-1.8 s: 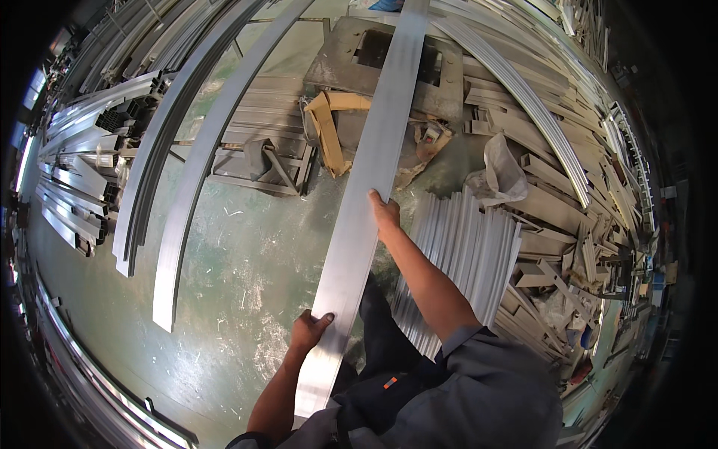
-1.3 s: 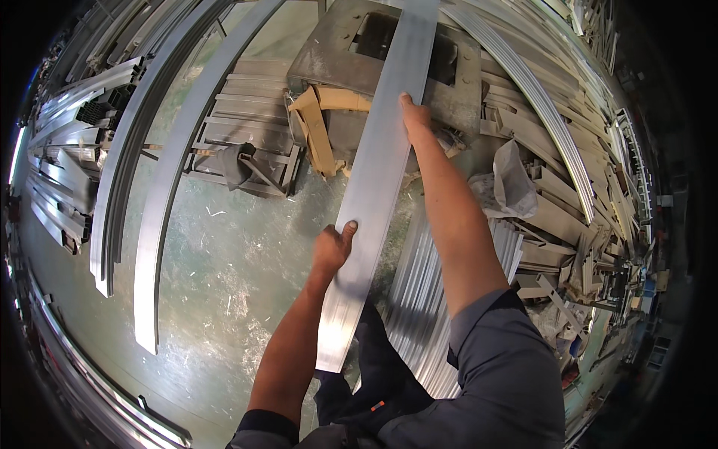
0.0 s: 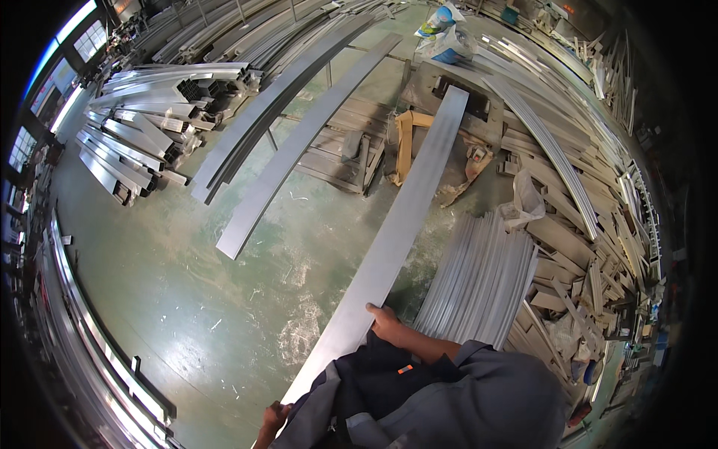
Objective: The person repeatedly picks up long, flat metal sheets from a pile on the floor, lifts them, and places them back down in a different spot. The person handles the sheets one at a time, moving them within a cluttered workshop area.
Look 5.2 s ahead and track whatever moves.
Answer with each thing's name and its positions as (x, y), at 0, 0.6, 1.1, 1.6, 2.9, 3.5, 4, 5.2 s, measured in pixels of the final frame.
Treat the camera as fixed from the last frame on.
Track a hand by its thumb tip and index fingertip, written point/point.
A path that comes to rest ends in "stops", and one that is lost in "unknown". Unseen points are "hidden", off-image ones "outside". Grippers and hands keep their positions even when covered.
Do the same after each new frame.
long flat silver metal sheet: (392, 241) (340, 160) (324, 134) (293, 132) stops
long flat silver metal sheet: (257, 109) (257, 109) (257, 109) (280, 96) (335, 119) (442, 145) (441, 160) (410, 239)
left hand: (292, 404)/(281, 408) (301, 243)/(286, 258) (273, 180)/(264, 199) (240, 182)/(222, 165) (286, 221)/(261, 205) (416, 203)/(397, 206) (417, 236)/(401, 239) (308, 425)/(301, 424)
right hand: (366, 302)/(363, 300) (354, 140)/(353, 144) (363, 186)/(366, 192) (430, 250)/(431, 254) (341, 121)/(344, 135) (453, 128)/(452, 137) (449, 144)/(451, 157) (359, 354)/(360, 360)

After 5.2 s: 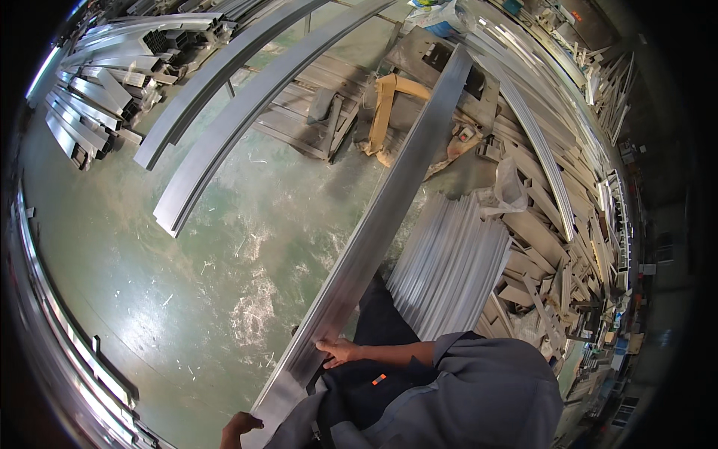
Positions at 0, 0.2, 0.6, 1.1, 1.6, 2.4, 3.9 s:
long flat silver metal sheet: (378, 219) (397, 184) (420, 117) (422, 125) (386, 192) (375, 196) (365, 218)
left hand: (267, 422)/(260, 420) (297, 360)/(289, 344) (390, 176)/(369, 177) (383, 187)/(366, 204) (299, 335)/(290, 338) (242, 415)/(225, 414) (241, 386)/(223, 390)
right hand: (316, 344)/(319, 349) (338, 262)/(336, 273) (425, 117)/(419, 124) (423, 129)/(419, 136) (347, 271)/(345, 278) (390, 194)/(370, 198) (343, 249)/(343, 224)

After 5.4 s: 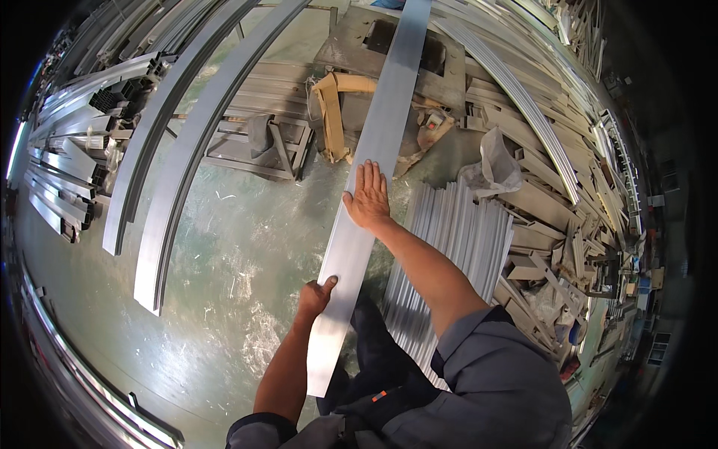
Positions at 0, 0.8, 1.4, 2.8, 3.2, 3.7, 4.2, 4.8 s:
long flat silver metal sheet: (371, 174) (352, 259) (368, 169) (351, 248) (331, 272) (265, 192) (251, 143) (193, 138)
long flat silver metal sheet: (151, 107) (151, 107) (151, 107) (151, 107) (151, 107) (151, 107) (151, 107) (175, 98)
left hand: (336, 279)/(320, 294) (296, 427)/(288, 428) (328, 295)/(306, 297) (296, 412)/(287, 410) outside/(265, 448) (230, 373)/(221, 379) (192, 247)/(187, 264) (151, 226)/(131, 211)
right hand: (345, 193)/(362, 165) (317, 401)/(310, 376) (367, 185)/(366, 192) (324, 344)/(333, 345) (311, 353)/(309, 346) (256, 202)/(259, 198) (243, 122)/(249, 128) (356, 266)/(365, 273)

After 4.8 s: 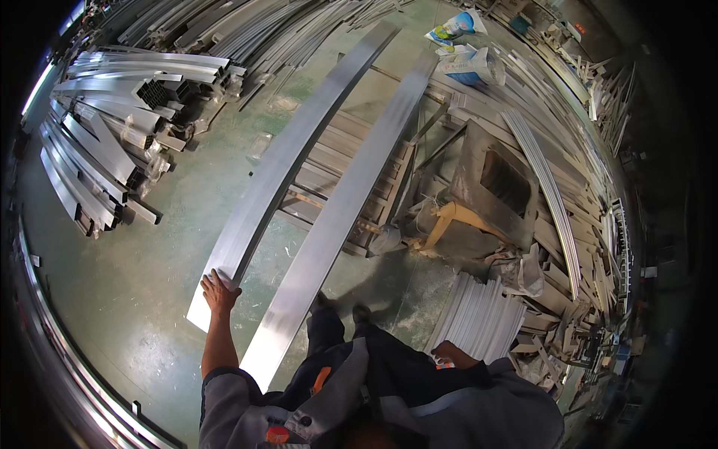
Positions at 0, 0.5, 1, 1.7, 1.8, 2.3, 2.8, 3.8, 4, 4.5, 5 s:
long flat silver metal sheet: (280, 157) (283, 169) (339, 204) (446, 251) (449, 245) (456, 254) (435, 329) (458, 279) (460, 244) (454, 250) (434, 320)
left hand: (239, 293)/(212, 271) (240, 308)/(212, 274) (314, 359)/(277, 327) (423, 350)/(400, 343) (437, 337)/(413, 331) (434, 352)/(413, 348) (369, 429)/(358, 421) (408, 407)/(395, 394) (438, 336)/(421, 338) (434, 335)/(418, 339) (363, 432)/(352, 428)
right hand: (427, 351)/(430, 355) (340, 273)/(343, 275) (345, 191)/(345, 204) (471, 242)/(463, 247) (480, 232)/(472, 237) (480, 250)/(475, 257) (424, 356)/(424, 356) (437, 335)/(431, 335) (477, 264)/(468, 263) (473, 268)/(466, 268) (400, 386)/(398, 387)

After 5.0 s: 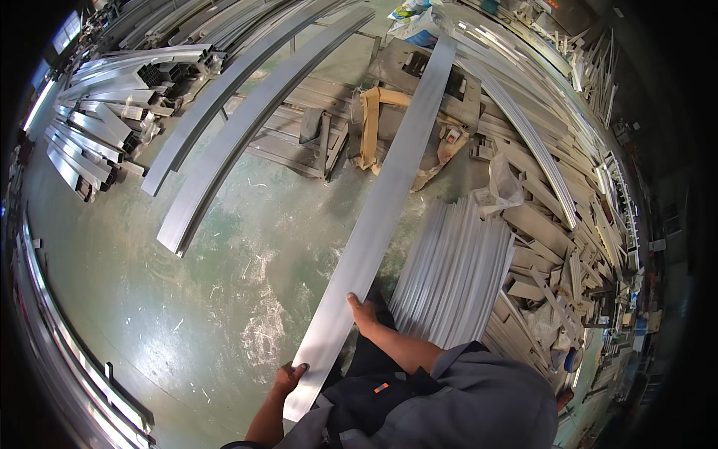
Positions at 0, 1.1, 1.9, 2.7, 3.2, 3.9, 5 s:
long flat silver metal sheet: (380, 211) (337, 137) (319, 267) (398, 151) (413, 129) (386, 184) (403, 160)
left hand: (306, 365)/(298, 364) (282, 335)/(263, 332) (131, 409)/(108, 402) (358, 254)/(339, 269) (404, 145)/(384, 160) (334, 299)/(319, 309) (359, 261)/(334, 263)
right hand: (347, 295)/(349, 304) (352, 181)/(338, 170) (304, 299)/(309, 264) (392, 145)/(397, 133) (416, 106)/(422, 96) (355, 247)/(366, 221) (397, 178)/(393, 187)

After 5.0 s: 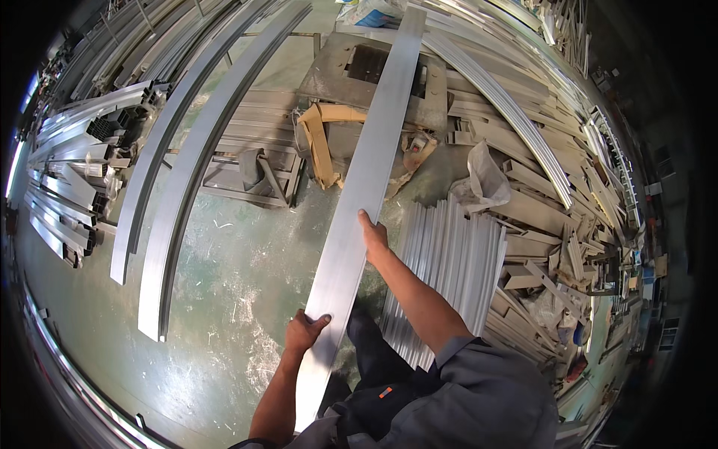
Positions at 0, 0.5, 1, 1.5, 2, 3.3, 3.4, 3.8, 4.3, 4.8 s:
long flat silver metal sheet: (363, 191) (377, 124) (373, 139) (356, 213) (339, 269) (377, 139) (372, 147) (364, 177) (342, 253) (301, 254)
left hand: (330, 317)/(307, 318) (356, 175)/(344, 194) (342, 223)/(331, 240) (311, 342)/(305, 345) (293, 429)/(287, 429) (345, 263)/(324, 278) (345, 272)/(325, 285) (329, 318)/(314, 328) (296, 407)/(286, 404) (258, 419)/(249, 424)
right hand: (360, 213)/(358, 221) (384, 99)/(388, 111) (374, 138)/(382, 150) (342, 255)/(351, 261) (313, 373)/(319, 376) (372, 100)/(385, 85) (369, 95)/(382, 82) (360, 125)/(376, 108) (323, 232)/(345, 209) (302, 265)/(304, 259)

